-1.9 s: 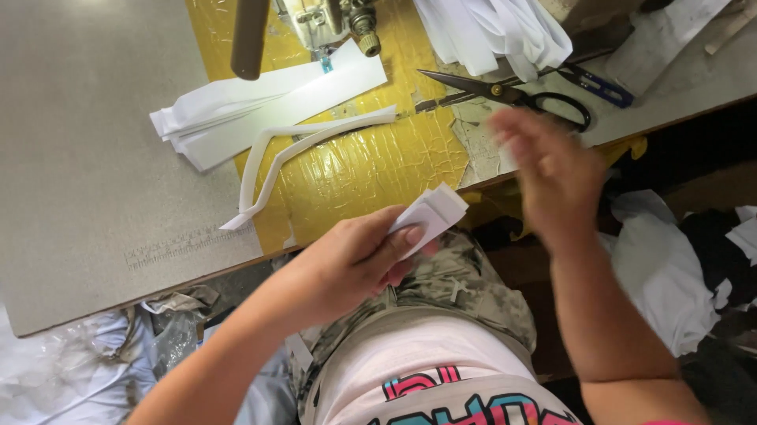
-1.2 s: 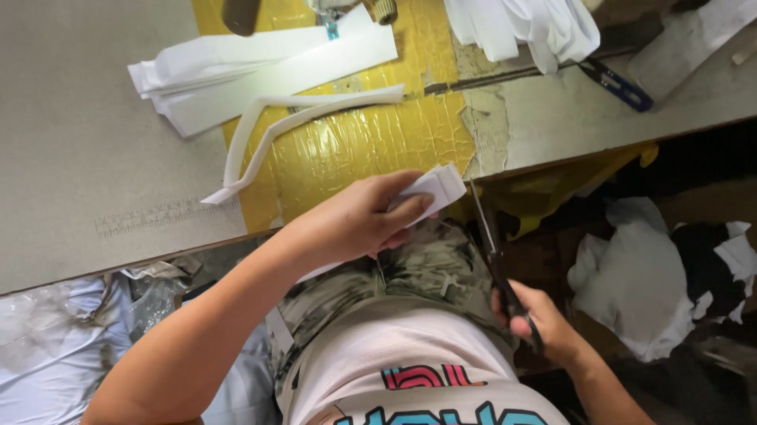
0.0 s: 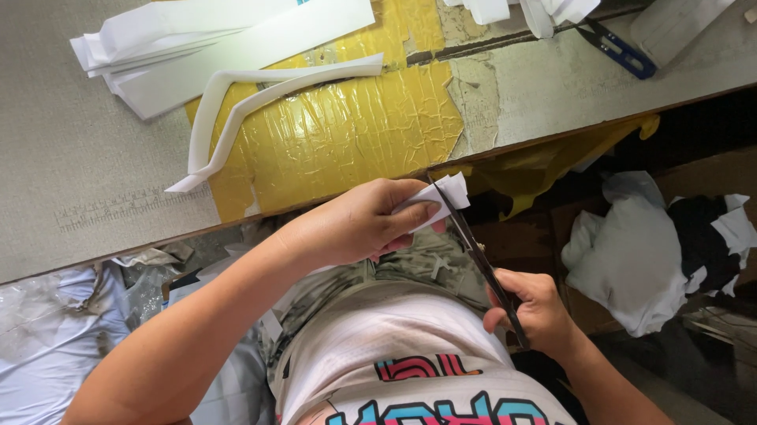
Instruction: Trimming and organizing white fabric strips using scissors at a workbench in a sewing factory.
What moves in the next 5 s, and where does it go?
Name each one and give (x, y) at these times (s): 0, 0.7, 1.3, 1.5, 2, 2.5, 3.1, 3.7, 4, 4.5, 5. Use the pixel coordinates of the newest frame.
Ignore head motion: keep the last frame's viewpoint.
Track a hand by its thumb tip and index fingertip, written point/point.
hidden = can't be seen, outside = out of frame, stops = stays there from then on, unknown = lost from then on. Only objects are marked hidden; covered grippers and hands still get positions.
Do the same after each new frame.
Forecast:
black tailor's scissors: (479, 260) (474, 258) (509, 164) (543, 59) (577, 47) (545, 45) (543, 51) stops
bundle of long white fabric strips: (431, 201) (429, 208) (396, 215) (299, 193) (279, 216) (295, 241) (197, 231) (142, 307) (161, 305) (335, 239) (292, 228)
left hand: (438, 206)/(438, 235) (436, 213)/(434, 242) (410, 216)/(416, 238) (304, 203)/(319, 206) (397, 169)/(422, 128) (415, 189)/(440, 140) (232, 201)/(217, 178) (203, 227)/(204, 193) (241, 215)/(233, 217) (333, 255)/(326, 254) (290, 247)/(274, 249)
right hand: (486, 324)/(504, 312) (480, 321)/(496, 309) (495, 229)/(519, 218) (542, 132)/(585, 104) (634, 91)/(631, 44) (589, 95)/(603, 47) (489, 178)/(502, 173) outside (486, 2)/(484, 6) (347, 221)/(344, 221) (341, 113)/(342, 64)

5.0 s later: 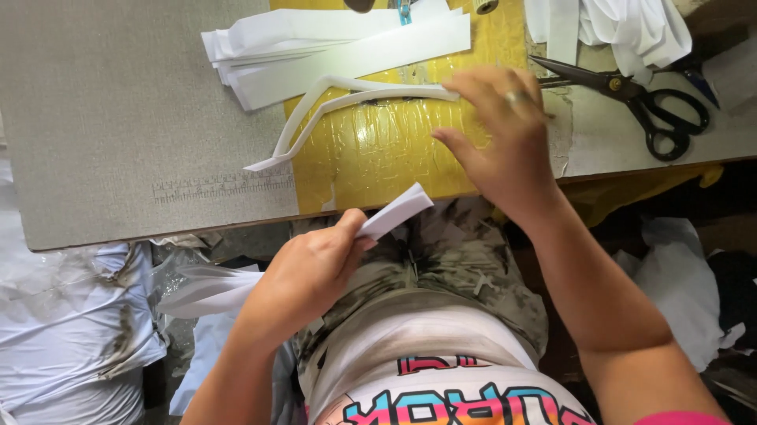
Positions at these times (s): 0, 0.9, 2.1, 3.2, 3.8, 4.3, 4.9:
bundle of long white fabric strips: (373, 227) (332, 242) (282, 239) (462, 295) (440, 253) stops
bent white fabric strip: (331, 94) (71, 31) outside (592, 353) (524, 215) hidden hidden
left hand: (369, 244)/(353, 243) (325, 263)/(307, 260) (268, 273)/(267, 259) (448, 305)/(436, 306) (529, 280)/(519, 273) (532, 287)/(528, 278) (536, 288)/(529, 275)
right hand: (435, 127)/(450, 84) (231, 34)/(199, 44) outside (621, 310)/(595, 299) (573, 207)/(560, 198) (538, 203)/(539, 189) (544, 220)/(548, 205)

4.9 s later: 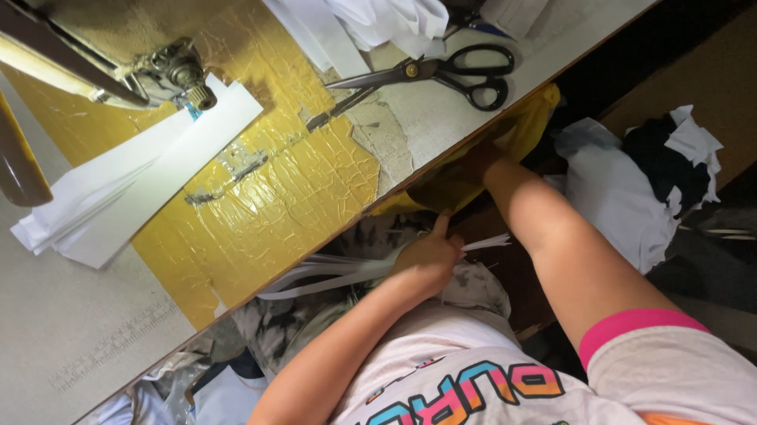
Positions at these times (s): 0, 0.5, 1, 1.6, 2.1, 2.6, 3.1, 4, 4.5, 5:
black tailor's scissors: (423, 71) (423, 71) (423, 71) (423, 71) (423, 71) (423, 71) (415, 78) (327, 329) (289, 342) (285, 343)
bundle of long white fabric strips: (367, 268) (367, 273) (325, 287) (195, 243) (172, 243) (157, 252) (165, 250) (179, 304) (187, 296) (189, 298)
left hand: (459, 255)/(454, 244) (455, 259)/(445, 248) (319, 312)/(298, 320) (163, 295)/(164, 313) (124, 289)/(126, 315) (95, 302)/(124, 297) (116, 303)/(113, 332) (164, 344)/(172, 363) (173, 338)/(188, 354) (178, 342)/(193, 360)
right hand: (466, 177)/(464, 161) (438, 173)/(439, 160) (342, 269)/(316, 247) (263, 150)/(267, 126) (265, 133)/(266, 107) (268, 129)/(269, 107) (441, 72)/(432, 67) (356, 365)/(385, 347) (307, 387)/(343, 348) (312, 382)/(347, 348)

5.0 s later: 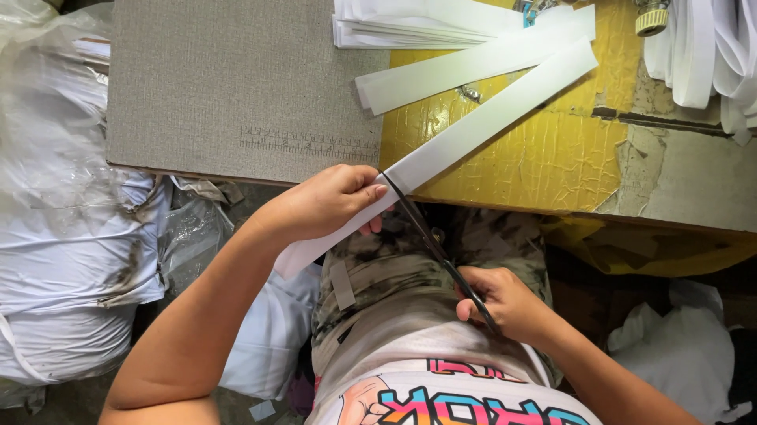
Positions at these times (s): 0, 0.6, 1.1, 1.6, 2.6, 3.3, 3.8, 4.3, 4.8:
black tailor's scissors: (444, 260) (444, 256) (447, 257) (679, 162) (702, 147) stops
bundle of long white fabric strips: (426, 163) (429, 165) (338, 237) (421, 262) (536, 235) (553, 167) (551, 164) (565, 181) (561, 237)
left hand: (386, 189)/(379, 212) (386, 190)/(389, 211) (382, 192)/(384, 216) (448, 228)/(470, 207) (563, 159)/(526, 64) (548, 154)/(542, 48) (559, 148)/(515, 61) (607, 219)/(547, 111) (521, 176)/(483, 101)
right hand: (452, 308)/(476, 305) (447, 306)/(470, 302) (450, 303)/(477, 307) (667, 221)/(721, 189) (525, 279)/(599, 184) (512, 254)/(549, 225) (554, 228)/(552, 194) (563, 206)/(542, 198) outside

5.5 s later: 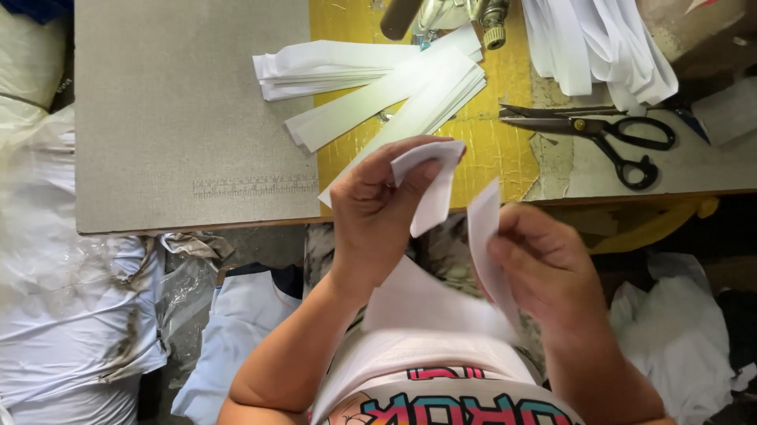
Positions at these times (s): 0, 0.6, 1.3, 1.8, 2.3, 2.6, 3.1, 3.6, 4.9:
bundle of long white fabric strips: (450, 224) (453, 225) (443, 236) (492, 230) (465, 215) (453, 212) (449, 207) (454, 238) (418, 174)
left hand: (438, 164)/(447, 148) (446, 194)/(455, 169) (392, 195)/(407, 194) (523, 242)/(530, 176) (468, 198)/(511, 198) (459, 183)/(479, 157) (464, 215)/(468, 178) (474, 240)/(473, 172) (360, 224)/(358, 246)
right hand: (493, 248)/(484, 245) (473, 205)/(492, 191) (499, 210)/(512, 191) (535, 235)/(545, 229) (458, 280)/(474, 258) (427, 285)/(429, 293) (485, 214)/(464, 168) (478, 219)/(478, 205) (485, 91)/(489, 82)

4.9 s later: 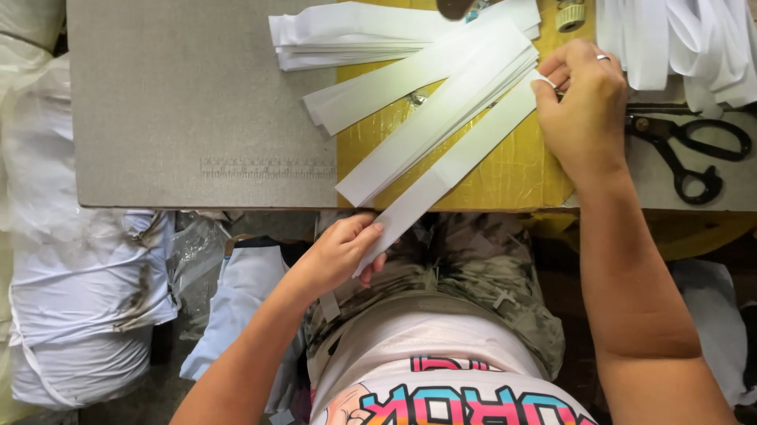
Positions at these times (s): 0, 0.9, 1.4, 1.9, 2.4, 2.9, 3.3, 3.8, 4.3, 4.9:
black tailor's scissors: (653, 129) (653, 129) (660, 176) (468, 299) (448, 298) (442, 290) (453, 288) (642, 162) (640, 136) (640, 136)
bundle of long white fabric strips: (450, 171) (451, 169) (443, 175) (449, 172) (449, 166) (448, 164) (468, 172) (491, 141) (495, 181) (448, 125)
left hand: (382, 225)/(378, 249) (371, 232)/(380, 248) (369, 237)/(377, 249) (372, 240)/(377, 253) (367, 240)/(358, 255) (364, 242)/(356, 255) (372, 258)/(359, 279) (476, 196)/(450, 145) (474, 180)/(474, 179) (428, 158)/(399, 131)
right hand: (539, 83)/(547, 74) (613, 77)/(616, 64) (689, 250)/(696, 213) (511, 347)/(509, 347) (458, 346)/(488, 343) (450, 340)/(482, 342) (469, 343)/(500, 340) (611, 226)/(681, 233) (511, 186)/(480, 161) (479, 106)/(477, 88)

